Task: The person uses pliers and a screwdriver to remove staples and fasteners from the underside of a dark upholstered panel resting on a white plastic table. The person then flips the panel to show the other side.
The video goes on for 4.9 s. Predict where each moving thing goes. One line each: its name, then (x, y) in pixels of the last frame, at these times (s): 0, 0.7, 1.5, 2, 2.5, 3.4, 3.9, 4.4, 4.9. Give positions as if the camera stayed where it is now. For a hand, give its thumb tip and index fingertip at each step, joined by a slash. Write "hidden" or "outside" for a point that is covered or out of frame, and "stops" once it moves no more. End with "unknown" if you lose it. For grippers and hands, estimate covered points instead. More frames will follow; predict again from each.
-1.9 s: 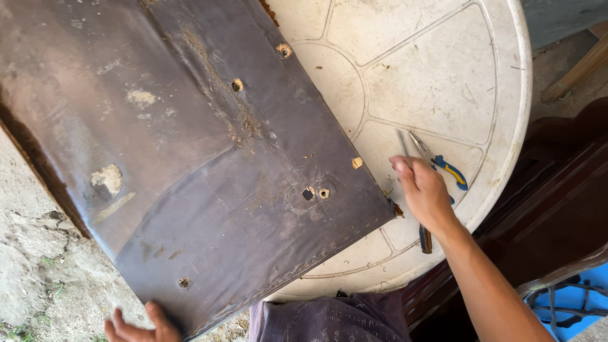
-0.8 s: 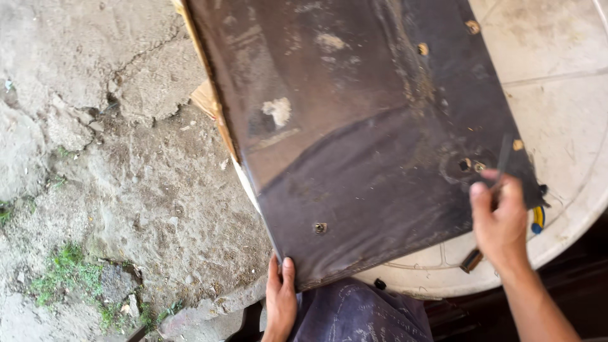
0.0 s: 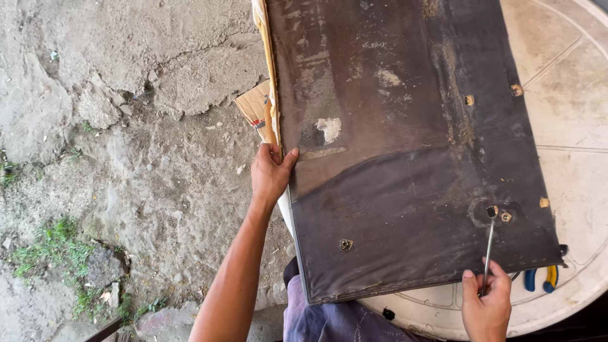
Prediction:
dark brown upholstered panel: (394, 100) (384, 106) (384, 109) (386, 106) (426, 56) (428, 65) (449, 53) (449, 68) (446, 70)
thin metal flat screwdriver: (488, 255) (478, 268) (498, 288) (562, 260) outside (575, 280) outside (518, 268) (513, 255)
left hand: (297, 153)/(277, 157) (293, 132)/(292, 138) (292, 118)/(298, 119) (304, 137)/(310, 133) (347, 135)/(355, 138) (350, 149)/(358, 152) (389, 162)/(401, 167) (399, 170)/(409, 176) (389, 159)/(407, 168)
right hand: (465, 274)/(487, 262) (452, 284)/(480, 275) (465, 284)/(500, 288) (526, 257)/(564, 255) outside (552, 268)/(562, 274) (601, 262)/outside (508, 277)/(500, 268) (501, 264)/(497, 255)

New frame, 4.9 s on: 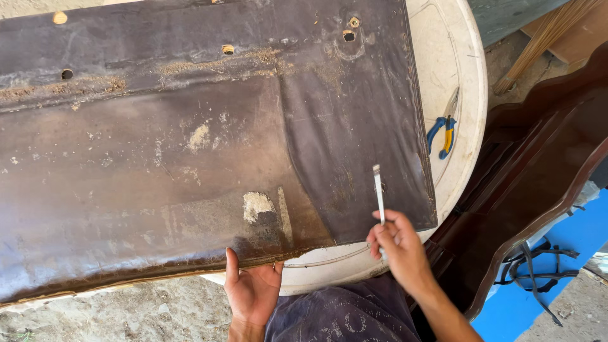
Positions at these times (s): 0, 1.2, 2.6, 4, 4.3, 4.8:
dark brown upholstered panel: (190, 138) (188, 140) (195, 140) (199, 139) (205, 132) (199, 144)
thin metal flat screwdriver: (381, 209) (418, 186) (394, 224) (386, 219) (399, 219) (446, 215)
left hand: (227, 249)/(252, 230) (208, 247)/(237, 230) (216, 247)/(241, 233) (222, 246)/(249, 232) (228, 240)/(255, 229) (223, 253)/(249, 240)
right hand: (378, 228)/(374, 216) (431, 205)/(427, 191) (406, 237)/(404, 232) (393, 229)/(386, 233) (405, 231)/(405, 228) (453, 220)/(455, 217)

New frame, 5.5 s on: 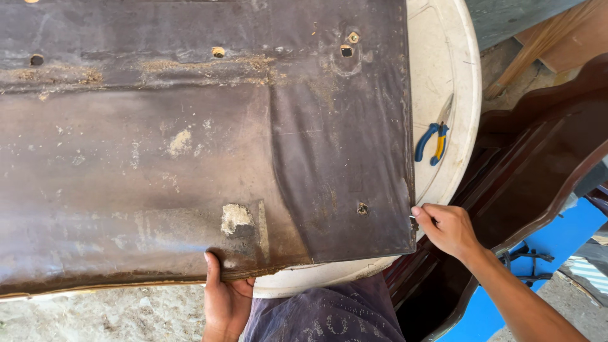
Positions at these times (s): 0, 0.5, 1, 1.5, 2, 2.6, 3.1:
thin metal flat screwdriver: (415, 217) (416, 211) (421, 215) (426, 220) (421, 225) (430, 197) (423, 207)
right hand: (412, 209)/(422, 220) (419, 185)/(426, 197) (409, 198)/(417, 206) (409, 214)/(423, 216) (419, 232)/(415, 219) (415, 186)/(423, 193) (407, 195)/(416, 190)

